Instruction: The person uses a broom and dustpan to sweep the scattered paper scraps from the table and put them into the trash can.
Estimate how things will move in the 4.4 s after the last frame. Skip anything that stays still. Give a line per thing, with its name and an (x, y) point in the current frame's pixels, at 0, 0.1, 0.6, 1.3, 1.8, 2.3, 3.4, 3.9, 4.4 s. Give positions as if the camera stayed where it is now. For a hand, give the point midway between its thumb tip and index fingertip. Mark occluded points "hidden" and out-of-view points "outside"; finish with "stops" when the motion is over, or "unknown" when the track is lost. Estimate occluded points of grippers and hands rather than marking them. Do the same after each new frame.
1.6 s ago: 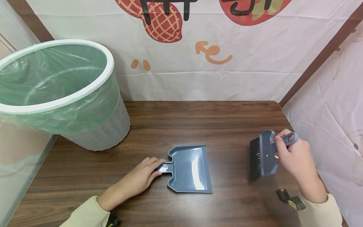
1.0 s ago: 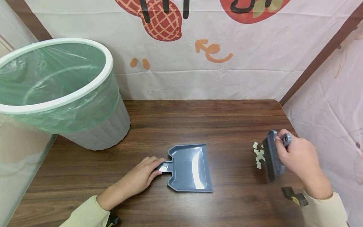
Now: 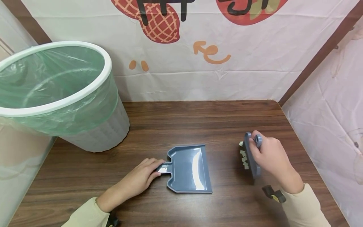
blue-gray hand broom with black bristles: (252, 156) (249, 156) (244, 155) (228, 138) (226, 149) (229, 154) (240, 165) (240, 153) (257, 147)
pile of pale green paper scraps: (244, 156) (240, 156) (228, 160) (229, 159) (229, 160) (230, 165) hidden hidden (188, 165)
right hand: (244, 142) (242, 142) (242, 142) (229, 144) (228, 155) (233, 156) (236, 157) (239, 145) (250, 134)

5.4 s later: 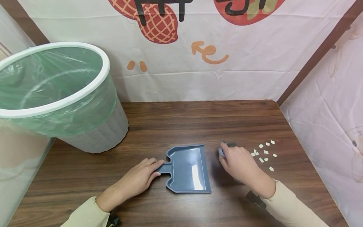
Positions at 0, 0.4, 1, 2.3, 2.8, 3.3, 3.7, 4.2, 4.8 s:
blue-gray hand broom with black bristles: (223, 151) (216, 152) (202, 155) (208, 158) (221, 162) (220, 161) (220, 161) (220, 162) (210, 167)
right hand: (215, 154) (208, 155) (193, 157) (203, 146) (213, 146) (211, 147) (211, 147) (212, 148) (201, 154)

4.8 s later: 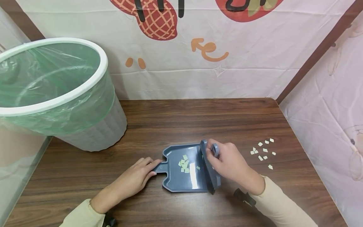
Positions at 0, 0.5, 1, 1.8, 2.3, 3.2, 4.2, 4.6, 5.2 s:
blue-gray hand broom with black bristles: (210, 165) (215, 159) (216, 166) (218, 166) (217, 161) (219, 163) (219, 152) (219, 155) (226, 152)
right hand: (201, 152) (211, 146) (208, 149) (210, 148) (213, 145) (211, 146) (214, 140) (213, 142) (218, 136)

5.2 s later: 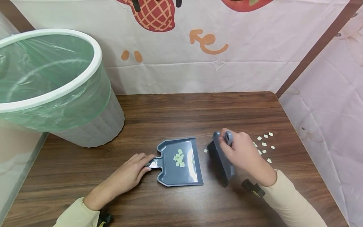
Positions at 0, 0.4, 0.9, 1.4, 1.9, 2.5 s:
blue-gray plastic dustpan: (178, 162) (178, 162) (177, 162) (177, 160) (171, 152) (161, 135)
blue-gray hand broom with black bristles: (222, 157) (220, 151) (229, 148) (245, 147) stops
pile of pale green paper scraps: (179, 158) (179, 158) (179, 158) (178, 156) (173, 149) (165, 132)
left hand: (146, 162) (147, 162) (146, 162) (145, 160) (138, 153) (122, 136)
right hand: (214, 140) (216, 138) (226, 133) (243, 131) stops

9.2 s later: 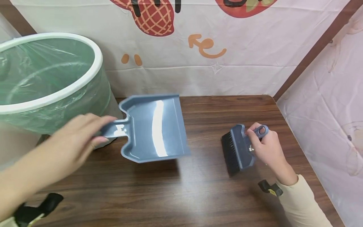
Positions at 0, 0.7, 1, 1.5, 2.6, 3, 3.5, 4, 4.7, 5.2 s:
blue-gray plastic dustpan: (152, 128) (176, 166) (178, 167) stops
blue-gray hand broom with black bristles: (240, 148) (241, 149) (246, 150) (264, 150) (268, 134) (262, 147) (270, 147) (257, 155) (238, 141) (228, 124)
pile of pale green paper scraps: hidden hidden hidden hidden (259, 149) (257, 151) (249, 157) (247, 156) (228, 147) (227, 146)
left hand: (106, 128) (142, 163) (146, 166) stops
right hand: (240, 132) (241, 134) (248, 135) (267, 135) (265, 137) (257, 145) (267, 138) (250, 139) (236, 124) (229, 129)

